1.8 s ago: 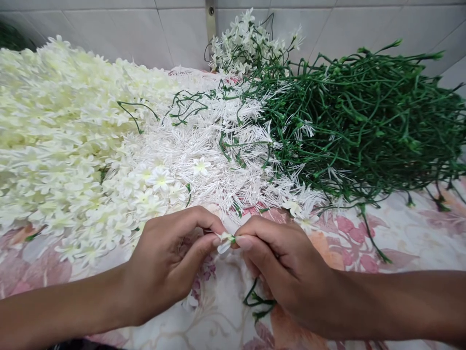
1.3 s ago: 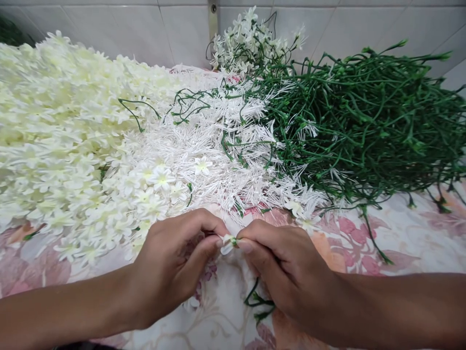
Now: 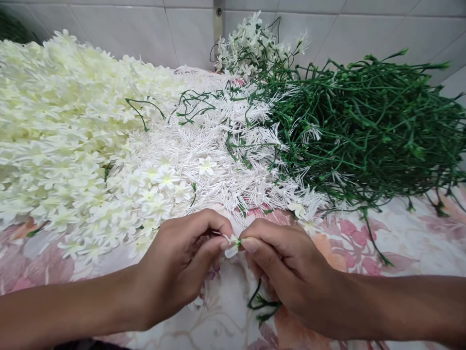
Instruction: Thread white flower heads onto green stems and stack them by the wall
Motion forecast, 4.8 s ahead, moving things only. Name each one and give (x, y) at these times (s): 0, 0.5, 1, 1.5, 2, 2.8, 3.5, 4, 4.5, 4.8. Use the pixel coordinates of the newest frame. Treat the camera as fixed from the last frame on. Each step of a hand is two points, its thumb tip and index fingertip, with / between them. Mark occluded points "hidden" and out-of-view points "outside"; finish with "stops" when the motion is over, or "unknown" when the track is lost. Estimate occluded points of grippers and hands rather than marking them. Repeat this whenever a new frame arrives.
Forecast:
green stem with white flowers: (256, 251) (256, 249) (255, 251) (256, 250) (256, 251) (256, 249) (266, 230) (254, 190) (251, 234) (280, 282)
white flower head: (232, 246) (232, 243) (231, 244) (230, 243) (229, 243) (230, 242) (234, 231) (205, 197) (226, 235) (236, 242)
bare green stem: (263, 302) (263, 302) (261, 303) (261, 303) (263, 305) (262, 303) (274, 300) (292, 263) (275, 281) (289, 259)
left hand: (222, 234)/(227, 246) (225, 233)/(231, 243) (225, 235)/(228, 244) (225, 233)/(229, 242) (229, 234)/(228, 244) (230, 233)/(227, 245) (232, 222)/(231, 226) (201, 195)/(199, 194) (223, 230)/(223, 227) (208, 242)/(214, 224)
right hand: (244, 240)/(260, 276) (243, 235)/(259, 272) (241, 239)/(259, 270) (240, 238)/(263, 270) (242, 239)/(264, 269) (240, 238)/(261, 270) (275, 206)/(268, 244) (354, 151)/(313, 206) (240, 228)/(248, 246) (244, 234)/(252, 266)

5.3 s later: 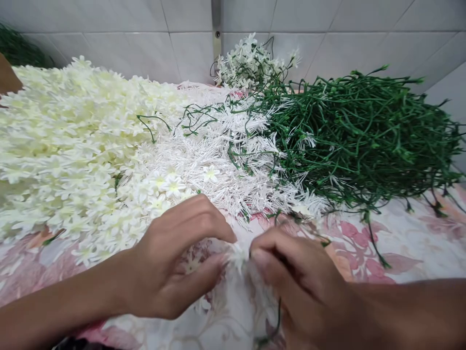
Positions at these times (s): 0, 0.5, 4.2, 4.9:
green stem with white flowers: (273, 287) (272, 282) (267, 319) hidden
white flower head: (239, 258) (238, 263) (237, 292) hidden
left hand: (221, 252)/(243, 248) (226, 266)/(241, 254) (196, 268)/(193, 288) (222, 273)/(217, 288)
right hand: (254, 251)/(255, 276) (254, 251)/(262, 281) (245, 272)/(260, 306) unknown

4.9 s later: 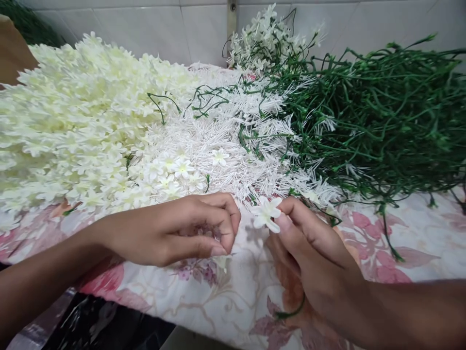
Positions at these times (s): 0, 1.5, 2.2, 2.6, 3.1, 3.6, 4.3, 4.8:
green stem with white flowers: hidden (288, 279) (290, 279) (290, 262) (284, 223) (275, 227) (268, 229) (254, 254)
white flower head: hidden (264, 228) (259, 227) (303, 189) (300, 170) (277, 183) (250, 247) (228, 287)
white flower head: (221, 261) (242, 223) (239, 221) (232, 214) (224, 195) (227, 198) (224, 196) (230, 199)
left hand: (229, 248)/(224, 261) (242, 217)/(239, 228) (241, 222)/(240, 226) (233, 211)/(229, 218) (206, 193)/(218, 199) (212, 193)/(221, 201) (212, 191)/(220, 197) (217, 194)/(223, 202)

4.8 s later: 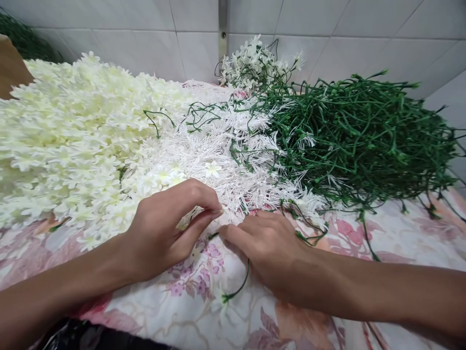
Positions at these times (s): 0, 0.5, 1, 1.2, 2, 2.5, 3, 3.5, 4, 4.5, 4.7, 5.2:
green stem with white flowers: (248, 264) (250, 276) (262, 266) (275, 267) (268, 250) (273, 230) (273, 234) (268, 231) (271, 231) (269, 233) (271, 229) (277, 222)
white flower head: (222, 300) (229, 304) (229, 300) (254, 309) (245, 246) (245, 217) (252, 218) (244, 213) (250, 214) (248, 218) (249, 212) (258, 203)
white flower head: (222, 211) (221, 209) (218, 209) (219, 209) (227, 225) (226, 228) (228, 227) (225, 228) (229, 228) (229, 228) (231, 225) (235, 221)
left hand: (210, 207)/(216, 215) (212, 204)/(217, 212) (207, 203)/(211, 209) (210, 204)/(213, 210) (212, 219)/(224, 227) (217, 222)/(224, 225) (214, 230)/(215, 226) (213, 228)/(212, 219) (222, 227)/(207, 227) (220, 227)/(209, 235) (223, 224)/(216, 223) (223, 219)/(231, 208)
right hand: (243, 245)/(234, 248) (243, 237)/(234, 245) (243, 232)/(231, 238) (246, 229)/(233, 233) (244, 228)/(238, 240) (237, 225)/(258, 250) (240, 229)/(260, 252) (236, 227)/(256, 251) (238, 229)/(253, 252) (240, 229)/(254, 253) (240, 226)/(254, 249) (243, 216)/(255, 242)

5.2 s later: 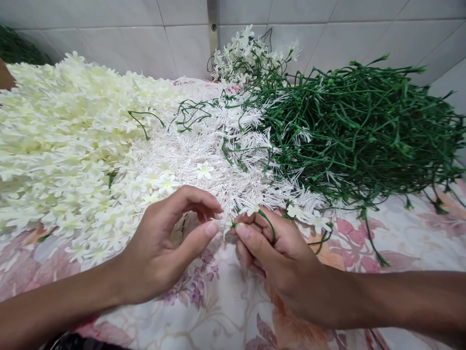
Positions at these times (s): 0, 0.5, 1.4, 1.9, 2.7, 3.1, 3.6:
green stem with white flowers: (271, 227) (270, 229) (268, 237) (266, 237) (262, 237) (267, 229) (268, 230)
white flower head: (250, 206) (249, 211) (246, 223) (242, 222) (238, 222) (247, 209) (248, 212)
white flower head: (226, 226) (226, 227) (223, 235) (222, 237) (221, 237) (223, 227) (223, 230)
left hand: (213, 224)/(221, 213) (216, 227)/(225, 216) (215, 229)/(220, 234) (217, 230)/(222, 241) (216, 230)/(218, 244) (208, 218)/(220, 212) (215, 225)/(221, 229)
right hand: (235, 220)/(248, 248) (231, 224)/(246, 249) (235, 232)/(259, 255) (233, 234)/(254, 257) (234, 234)/(254, 259) (234, 224)/(249, 246) (234, 227)/(251, 249)

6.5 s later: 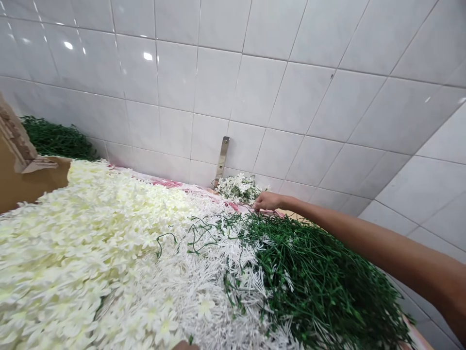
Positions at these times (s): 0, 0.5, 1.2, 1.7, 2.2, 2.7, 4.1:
bare green stem: hidden (277, 192) outside outside outside outside hidden
right hand: (252, 207)/(252, 206) (272, 175)/(272, 177) outside outside outside outside unknown

